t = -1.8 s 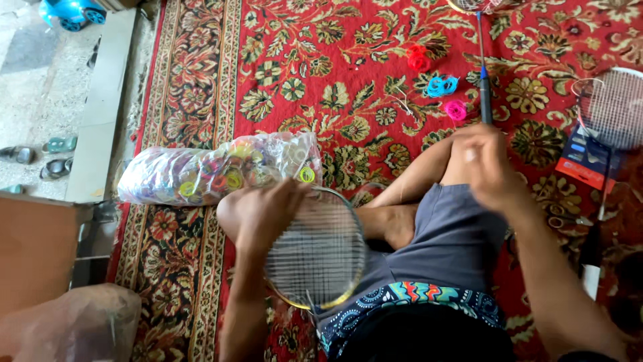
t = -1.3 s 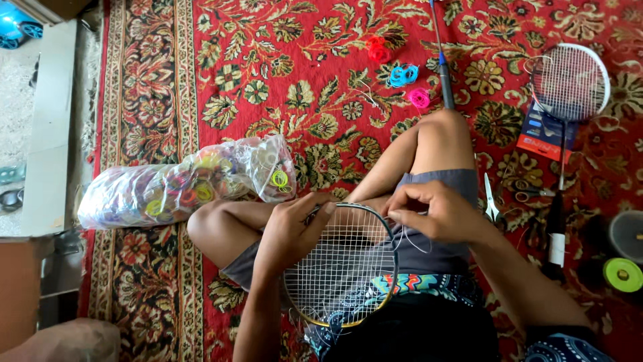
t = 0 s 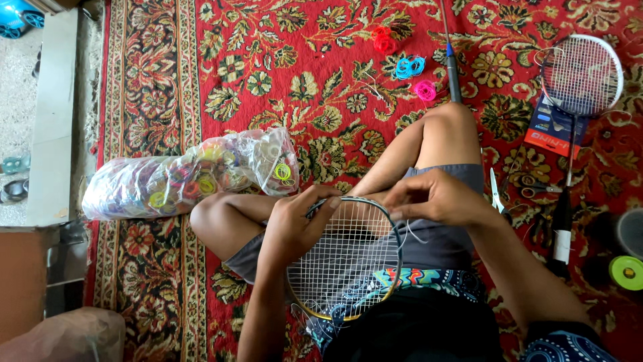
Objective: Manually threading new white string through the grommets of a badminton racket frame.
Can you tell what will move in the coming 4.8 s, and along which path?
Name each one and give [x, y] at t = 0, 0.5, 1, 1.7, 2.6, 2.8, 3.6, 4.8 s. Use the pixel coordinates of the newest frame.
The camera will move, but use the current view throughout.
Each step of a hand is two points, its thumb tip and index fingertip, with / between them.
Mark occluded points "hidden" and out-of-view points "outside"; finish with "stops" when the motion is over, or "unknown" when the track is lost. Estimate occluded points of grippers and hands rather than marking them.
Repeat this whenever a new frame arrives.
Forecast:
black and yellow badminton racket: [344, 258] [342, 264] [349, 269] [349, 267] [364, 264] stops
loose white racket string: [407, 229] [401, 232] [410, 237] [407, 231] [395, 202] [392, 212] [377, 220] [379, 268]
left hand: [335, 201]/[342, 193] [338, 214]/[339, 205] [341, 223]/[340, 215] [341, 216]/[338, 210] [362, 244]/[361, 205] [367, 244]/[356, 198] [367, 244]/[350, 195] [332, 227]/[336, 213]
right hand: [391, 216]/[387, 210] [384, 224]/[383, 209] [395, 226]/[392, 207] [387, 223]/[383, 191] [395, 220]/[385, 185] [391, 215]/[383, 188] [370, 221]/[361, 192] [392, 267]/[392, 274]

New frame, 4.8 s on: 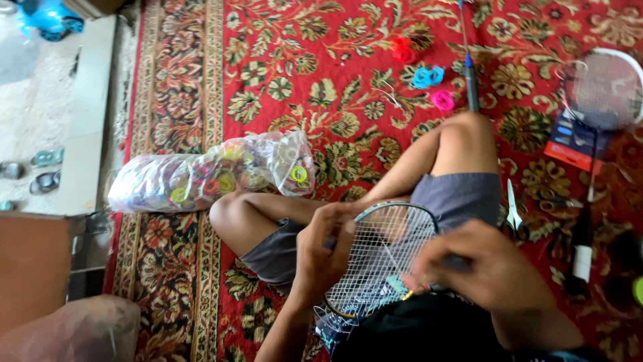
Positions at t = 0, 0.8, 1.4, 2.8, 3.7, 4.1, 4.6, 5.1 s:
black and yellow badminton racket: [380, 259] [361, 265] [358, 270] [360, 256] [369, 256] stops
loose white racket string: [395, 262] [367, 246] [364, 242] [417, 205] [413, 210] [416, 209] [418, 210] [411, 208]
left hand: [349, 222]/[353, 210] [350, 235]/[366, 220] [346, 242]/[371, 220] [362, 192]/[346, 202] [360, 216]/[354, 207] [363, 216]/[358, 209] stops
right hand: [408, 261]/[407, 269] [374, 232]/[377, 236] [361, 237]/[369, 222] [447, 184]/[437, 184] [416, 205]/[416, 209] [417, 206]/[417, 210] [418, 207]/[418, 213] [413, 211]/[410, 205]

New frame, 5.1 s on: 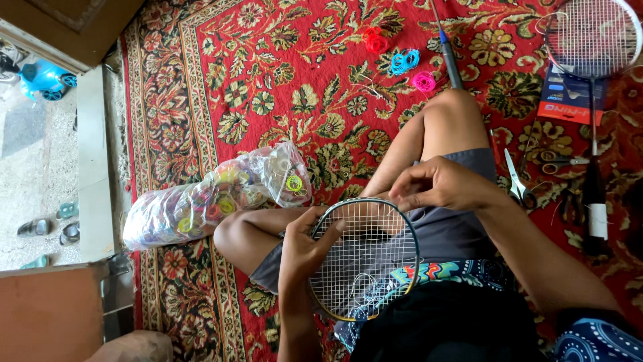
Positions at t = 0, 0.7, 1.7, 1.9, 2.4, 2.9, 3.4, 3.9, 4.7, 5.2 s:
loose white racket string: [394, 203] [395, 211] [395, 213] [389, 211] [389, 213] [375, 213] [365, 216] [365, 215] [373, 247] [356, 239]
left hand: [347, 222]/[342, 213] [348, 221]/[346, 217] [353, 222]/[343, 228] [350, 226]/[342, 230] [349, 230]/[346, 226] [350, 232]/[346, 227] [350, 233]/[347, 227] [350, 232]/[347, 225] [332, 226]/[336, 209] [335, 236]/[352, 218]
right hand: [397, 206]/[392, 200] [395, 210]/[379, 190] [396, 215]/[381, 200] [388, 214]/[383, 200] [386, 217]/[367, 192] [375, 217]/[360, 186] [363, 219]/[348, 191] [354, 221]/[343, 198] [391, 256]/[388, 255] [353, 228]/[364, 231]

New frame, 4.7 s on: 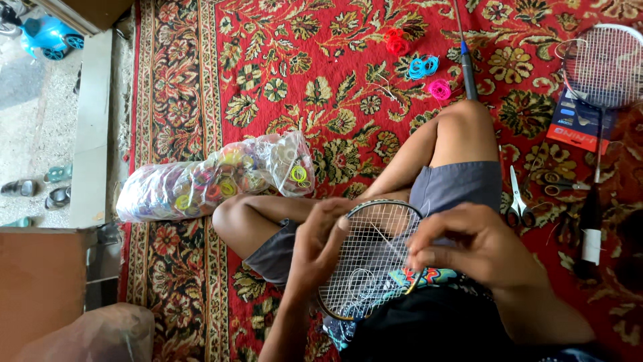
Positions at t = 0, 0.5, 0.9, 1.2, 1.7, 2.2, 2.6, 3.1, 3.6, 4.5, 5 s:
black and yellow badminton racket: [370, 259] [363, 264] [360, 269] [360, 276] [346, 264] [351, 263] [356, 263] stops
loose white racket string: [390, 244] [368, 235] [363, 232] [361, 231] [382, 215] [398, 202] [402, 200] [407, 190] [407, 193] [408, 196] [410, 199]
left hand: [345, 220]/[350, 203] [348, 230]/[366, 214] [348, 236]/[367, 216] [345, 230]/[368, 222] [343, 191]/[335, 206] [342, 211]/[330, 211] [323, 225]/[325, 210] stops
right hand: [407, 255]/[404, 253] [367, 224]/[377, 228] [364, 225]/[370, 225] [362, 230]/[355, 218] [430, 199]/[437, 203] [414, 194]/[449, 203] [416, 190]/[420, 191] [407, 212]/[404, 215] [405, 210]/[401, 214] [406, 211]/[403, 217] [403, 217]/[399, 211]

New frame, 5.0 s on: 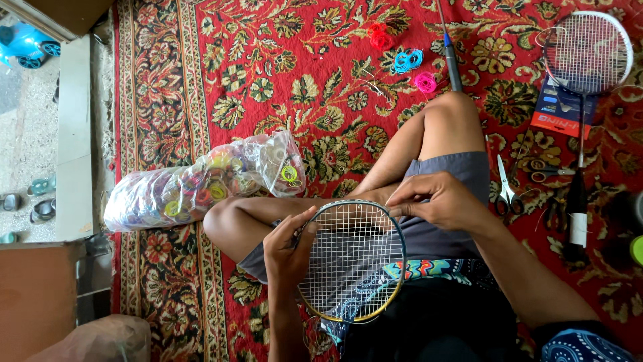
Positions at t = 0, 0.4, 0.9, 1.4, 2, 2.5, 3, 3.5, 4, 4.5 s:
black and yellow badminton racket: [351, 260] [349, 262] [343, 265] [352, 251] [358, 246] [361, 250] stops
loose white racket string: [396, 193] [392, 190] [397, 193] [413, 180] [412, 173] [422, 172] [426, 177] [416, 177] [401, 185] [383, 191]
left hand: [314, 224]/[315, 208] [317, 227]/[315, 211] [317, 228]/[314, 211] [325, 214]/[327, 199] [328, 211]/[330, 192] [335, 214]/[336, 197] [339, 215]/[340, 199] [341, 217]/[344, 199] [360, 196]/[335, 205] [361, 197]/[338, 207]
right hand: [390, 211]/[386, 206] [402, 201]/[405, 194] [388, 212]/[391, 212] [396, 205]/[391, 173] [396, 193]/[396, 165] [394, 196]/[397, 160] [399, 203]/[391, 170] [391, 200]/[382, 165] [380, 194]/[377, 166] [380, 201]/[368, 166]

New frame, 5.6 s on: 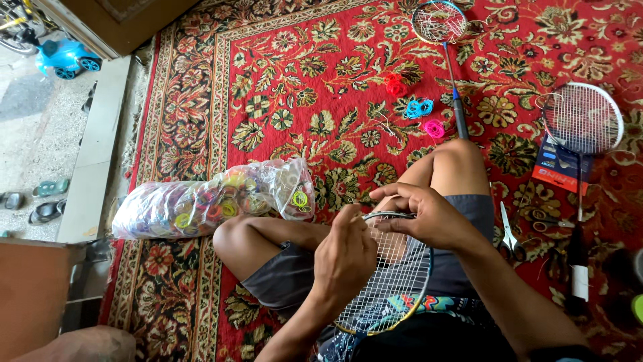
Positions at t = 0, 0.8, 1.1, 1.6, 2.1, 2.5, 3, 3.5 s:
black and yellow badminton racket: [382, 274] [388, 276] [385, 277] [380, 281] [370, 281] [369, 283] [362, 303] [369, 270]
loose white racket string: [378, 223] [376, 223] [374, 228] [376, 251] [376, 244] [374, 244] [396, 232] [417, 221]
left hand: [366, 228]/[367, 215] [369, 231]/[368, 224] [367, 243]/[370, 228] [347, 231]/[353, 221] [352, 240]/[367, 228] [354, 246]/[372, 234] [362, 225]/[385, 213] [374, 201]/[362, 214]
right hand: [377, 227]/[369, 199] [376, 227]/[371, 199] [378, 232]/[365, 198] [390, 259]/[382, 256] [377, 248]/[391, 229] [375, 249]/[393, 226] [369, 265]/[367, 265] [440, 207]/[440, 220]

